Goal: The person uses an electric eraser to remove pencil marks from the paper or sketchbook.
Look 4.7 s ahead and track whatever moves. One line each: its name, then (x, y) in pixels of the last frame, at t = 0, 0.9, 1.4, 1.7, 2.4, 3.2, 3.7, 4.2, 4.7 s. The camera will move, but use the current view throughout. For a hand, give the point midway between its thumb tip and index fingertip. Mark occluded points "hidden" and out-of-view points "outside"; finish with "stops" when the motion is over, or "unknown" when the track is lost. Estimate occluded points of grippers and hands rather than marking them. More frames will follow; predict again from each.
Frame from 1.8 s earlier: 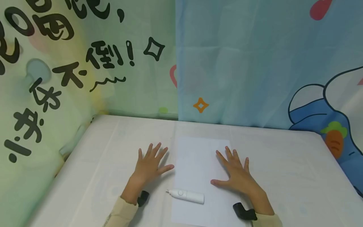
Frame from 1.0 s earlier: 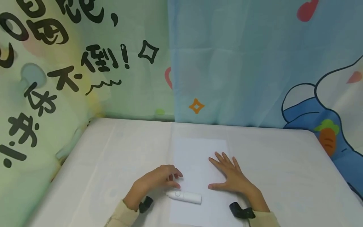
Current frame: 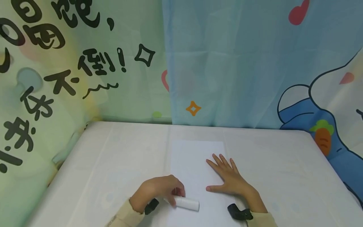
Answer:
white electric eraser: (183, 202) (188, 187) (183, 172) (175, 163) (166, 151) (164, 145) (168, 148) stops
left hand: (191, 196) (197, 184) (193, 170) (187, 161) (182, 151) (181, 144) (182, 147) stops

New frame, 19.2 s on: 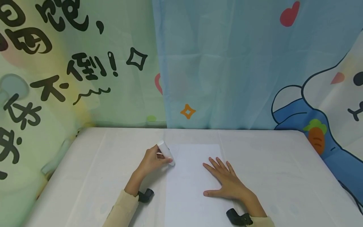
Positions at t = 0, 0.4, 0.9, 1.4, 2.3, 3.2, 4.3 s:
white electric eraser: (166, 152) (166, 152) (164, 150) (164, 145) (168, 139) stops
left hand: (182, 153) (182, 153) (180, 150) (181, 145) (185, 139) stops

